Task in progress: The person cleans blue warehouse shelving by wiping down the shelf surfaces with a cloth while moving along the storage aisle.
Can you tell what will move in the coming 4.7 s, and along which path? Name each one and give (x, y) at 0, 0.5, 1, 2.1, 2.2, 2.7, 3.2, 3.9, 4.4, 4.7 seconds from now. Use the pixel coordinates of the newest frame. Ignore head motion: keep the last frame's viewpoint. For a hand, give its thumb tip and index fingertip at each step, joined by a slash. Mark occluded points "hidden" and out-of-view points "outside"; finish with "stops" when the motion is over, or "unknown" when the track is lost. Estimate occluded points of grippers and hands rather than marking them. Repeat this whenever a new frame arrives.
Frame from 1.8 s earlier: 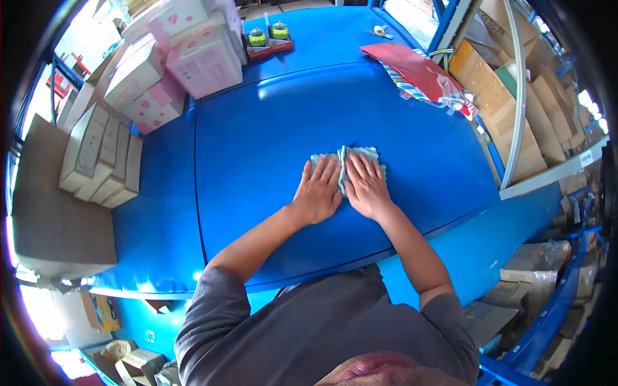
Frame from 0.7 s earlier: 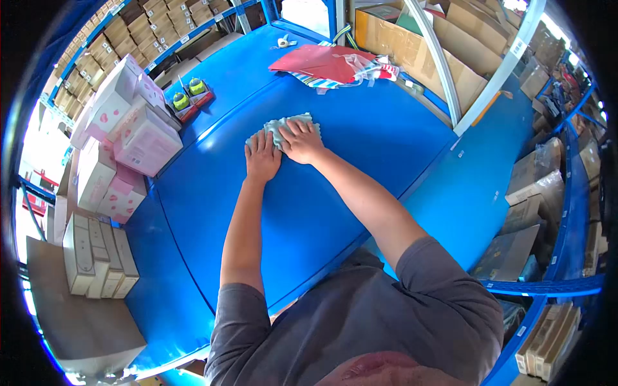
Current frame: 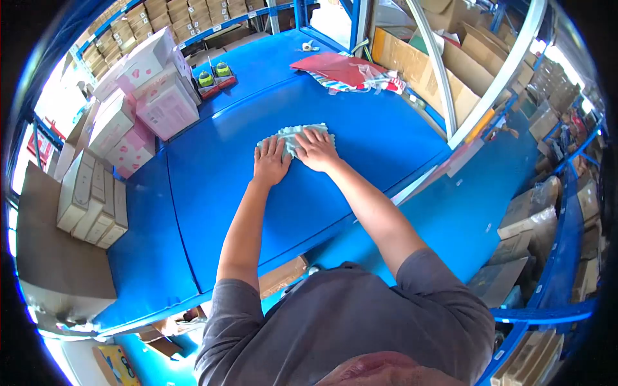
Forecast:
light green cleaning cloth: (295, 142) (301, 161) (308, 174) (248, 218) (242, 210) (223, 167) (224, 140) (237, 161) (268, 192) (290, 187)
left hand: (288, 155)/(281, 139) (294, 175)/(286, 157) (300, 187)/(292, 168) (246, 235)/(234, 216) (241, 229)/(231, 210) (221, 180)/(214, 164) unknown
right hand: (297, 149)/(298, 134) (304, 169)/(303, 152) (312, 184)/(310, 166) (254, 230)/(245, 210) (249, 225)/(240, 205) (226, 176)/(222, 161) (226, 146)/(225, 134) (242, 168)/(240, 153) (276, 202)/(273, 183) (296, 206)/(292, 187)

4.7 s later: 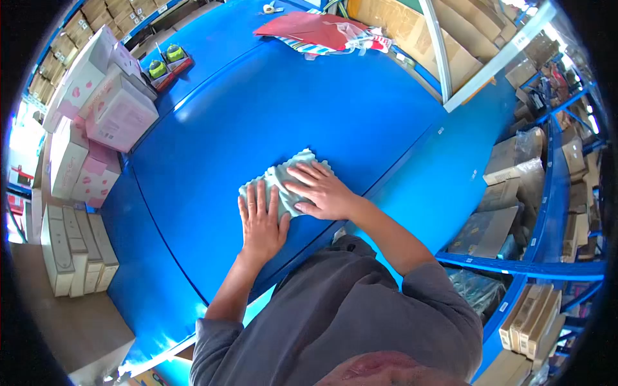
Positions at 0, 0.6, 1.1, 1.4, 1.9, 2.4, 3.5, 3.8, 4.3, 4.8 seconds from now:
light green cleaning cloth: (286, 185) (292, 115) (282, 78) (281, 74) (286, 91) (306, 131) (395, 118) (413, 98) (414, 90) (396, 111)
left hand: (287, 215)/(274, 189) (291, 134)/(283, 113) (277, 90)/(271, 75) (275, 85)/(269, 70) (280, 103)/(270, 88) (301, 156)/(290, 132) (391, 138)/(390, 118) (407, 111)/(404, 94) (407, 100)/(404, 84) (389, 127)/(385, 107)
right hand: (297, 205)/(288, 184) (299, 128)/(290, 112) (284, 84)/(278, 72) (282, 80)/(278, 68) (288, 97)/(289, 83) (310, 144)/(310, 123) (397, 127)/(397, 111) (413, 104)/(414, 92) (413, 93)/(416, 83) (394, 118)/(400, 104)

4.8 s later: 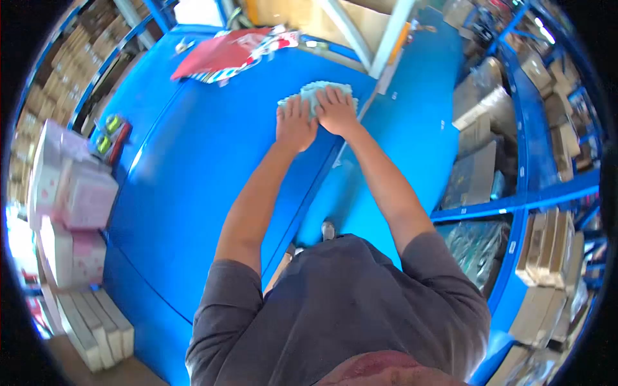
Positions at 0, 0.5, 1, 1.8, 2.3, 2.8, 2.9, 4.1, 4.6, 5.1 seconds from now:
light green cleaning cloth: (317, 101) (277, 169) (260, 219) (202, 147) (196, 139) (208, 196) (211, 204) (151, 184) (168, 199) (207, 235)
left hand: (314, 120)/(304, 102) (279, 195)/(267, 173) (265, 248)/(250, 225) (212, 162)/(195, 150) (204, 154)/(188, 146) (222, 219)/(200, 208) (227, 228)/(204, 217) (157, 197)/(142, 193) (177, 217)/(159, 213) (225, 258)/(202, 249)
right hand: (318, 109)/(319, 92) (283, 178)/(278, 157) (270, 227)/(260, 204) (209, 150)/(198, 138) (200, 140)/(192, 127) (221, 194)/(203, 183) (225, 203)/(207, 193) (155, 187)/(148, 177) (179, 202)/(168, 191) (225, 237)/(205, 225)

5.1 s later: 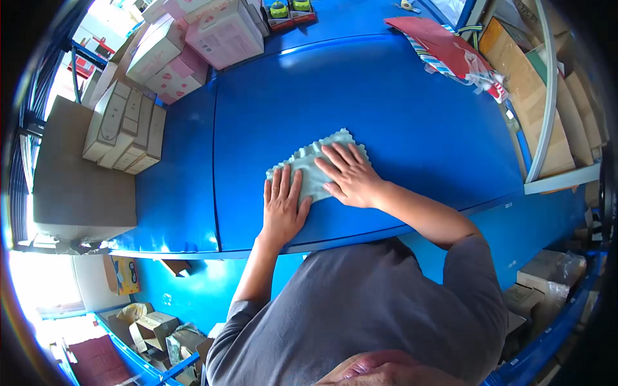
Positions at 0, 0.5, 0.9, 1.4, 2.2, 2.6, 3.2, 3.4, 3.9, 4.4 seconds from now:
light green cleaning cloth: (315, 169) (287, 178) (263, 140) (256, 110) (276, 125) (290, 153) (300, 204) (309, 213) (404, 206) (455, 191)
left hand: (310, 200)/(299, 173) (284, 205)/(270, 182) (260, 155)/(248, 138) (252, 122)/(242, 109) (267, 141)/(260, 122) unknown
right hand: (327, 185)/(321, 158) (299, 193)/(289, 168) (270, 152)/(262, 134) (259, 118)/(256, 103) (278, 139)/(278, 119) (293, 168)/(295, 145) (304, 219)/(308, 196) (313, 230)/(317, 208) (405, 221)/(412, 201) (460, 203)/(465, 182)

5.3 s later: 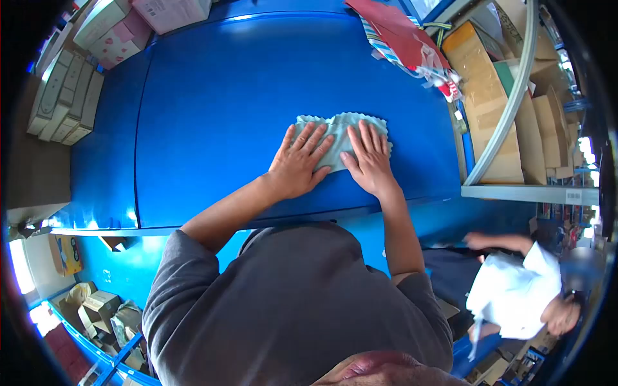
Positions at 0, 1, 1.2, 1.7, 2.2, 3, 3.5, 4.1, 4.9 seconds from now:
light green cleaning cloth: (343, 142) (310, 61) (311, 82) (305, 108) (303, 115) (231, 174) (225, 110) (231, 66) (246, 152)
left hand: (327, 166)/(330, 136) (300, 71)/(296, 51) (300, 95)/(298, 71) (295, 133)/(292, 105) (293, 145)/(291, 115) (224, 193)/(218, 170) (217, 125)/(211, 102) (223, 74)/(217, 57) (240, 176)/(232, 148)
right hand: (344, 155)/(352, 129) (311, 70)/(320, 54) (315, 91)/(325, 71) (313, 114)/(318, 92) (315, 125)/(320, 100) (242, 188)/(236, 154) (229, 125)/(231, 97) (231, 77)/(238, 56) (255, 165)/(251, 134)

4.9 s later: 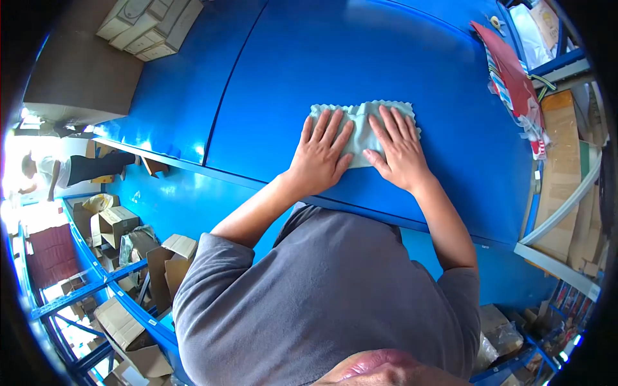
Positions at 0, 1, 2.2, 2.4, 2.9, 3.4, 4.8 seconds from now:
light green cleaning cloth: (363, 133) (402, 78) (392, 98) (375, 124) (320, 127) (318, 50) (409, 173)
left hand: (349, 155)/(350, 123) (387, 85)/(393, 63) (376, 116)/(383, 89) (360, 147)/(367, 117) (309, 146)/(308, 117) (307, 59)/(304, 37) (397, 199)/(408, 168)
right hand: (367, 150)/(373, 117) (399, 92)/(413, 73) (391, 111)/(402, 87) (374, 139)/(387, 111) (322, 149)/(327, 115) (316, 60)/(326, 39) (405, 187)/(419, 163)

